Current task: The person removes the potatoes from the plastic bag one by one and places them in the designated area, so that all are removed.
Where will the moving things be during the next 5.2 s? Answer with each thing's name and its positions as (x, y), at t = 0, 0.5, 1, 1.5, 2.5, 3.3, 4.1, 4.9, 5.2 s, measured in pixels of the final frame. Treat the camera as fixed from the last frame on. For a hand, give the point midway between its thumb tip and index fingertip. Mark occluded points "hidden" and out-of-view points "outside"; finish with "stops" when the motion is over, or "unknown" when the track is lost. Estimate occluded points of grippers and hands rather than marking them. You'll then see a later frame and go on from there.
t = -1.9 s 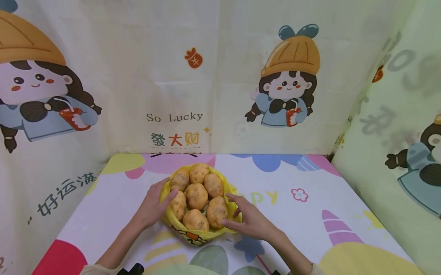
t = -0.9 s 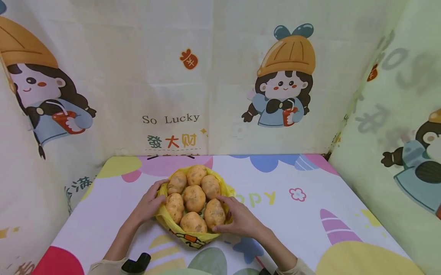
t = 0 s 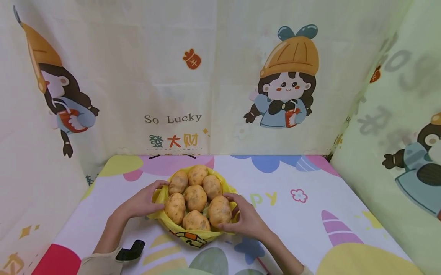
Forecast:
yellow-brown potato: (220, 212) (225, 209) (237, 197) (244, 192) (246, 183) stops
right hand: (220, 213) (227, 210) (238, 199) (245, 193) (248, 184) (250, 182) (246, 184) (229, 185) (222, 186)

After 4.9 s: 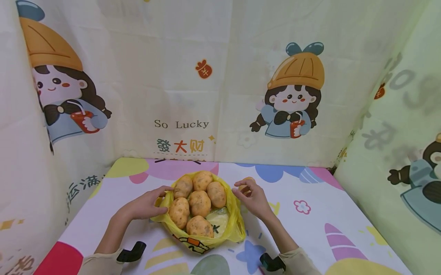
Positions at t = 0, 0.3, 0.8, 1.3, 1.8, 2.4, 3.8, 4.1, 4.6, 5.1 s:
yellow-brown potato: (216, 194) (216, 194) (216, 194) (216, 194) (216, 194) (217, 194) (237, 192) (243, 191) (255, 189) (265, 187)
right hand: (233, 191) (226, 192) (219, 193) (218, 194) (217, 197) (217, 195) (238, 198) (245, 195) (257, 193) (267, 192)

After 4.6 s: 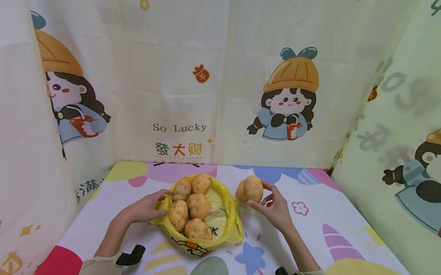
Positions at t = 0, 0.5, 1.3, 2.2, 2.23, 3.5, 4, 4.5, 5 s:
yellow-brown potato: (253, 190) (263, 188) (267, 192) stops
right hand: (255, 195) (265, 193) (269, 195) (269, 196) (269, 196) (257, 197) (242, 199) (226, 201) (214, 203)

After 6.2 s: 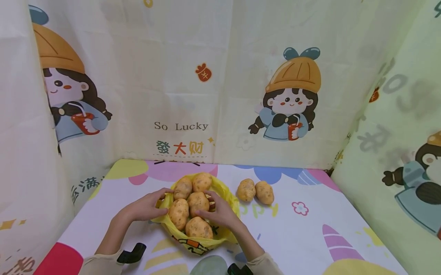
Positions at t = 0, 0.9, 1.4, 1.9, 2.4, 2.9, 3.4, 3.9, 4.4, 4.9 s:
yellow-brown potato: (198, 204) (202, 203) (212, 197) (224, 193) (235, 191) (245, 192) (254, 193) (262, 194) (272, 193) (279, 194)
right hand: (198, 203) (202, 203) (213, 198) (227, 194) (237, 193) (248, 194) (258, 194) (265, 197) (276, 194) (284, 194)

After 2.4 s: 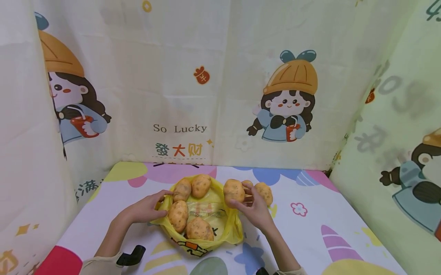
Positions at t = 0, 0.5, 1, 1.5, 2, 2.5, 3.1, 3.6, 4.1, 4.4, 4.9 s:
yellow-brown potato: (234, 192) (244, 193) (252, 194) (261, 195) (270, 194) (277, 194) (284, 195) stops
right hand: (236, 194) (246, 195) (256, 195) (264, 197) (275, 195) (282, 195) (288, 196) (289, 197) (288, 196) (288, 196) (289, 192)

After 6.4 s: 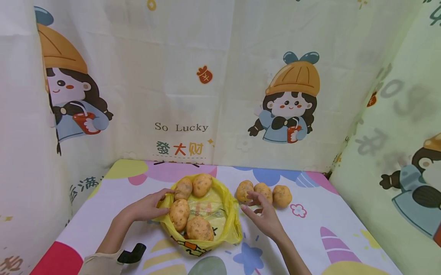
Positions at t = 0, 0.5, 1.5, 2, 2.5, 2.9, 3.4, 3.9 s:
right hand: (245, 203) (233, 209) (212, 220) (204, 223) (198, 229) (196, 232) (196, 230) (202, 223)

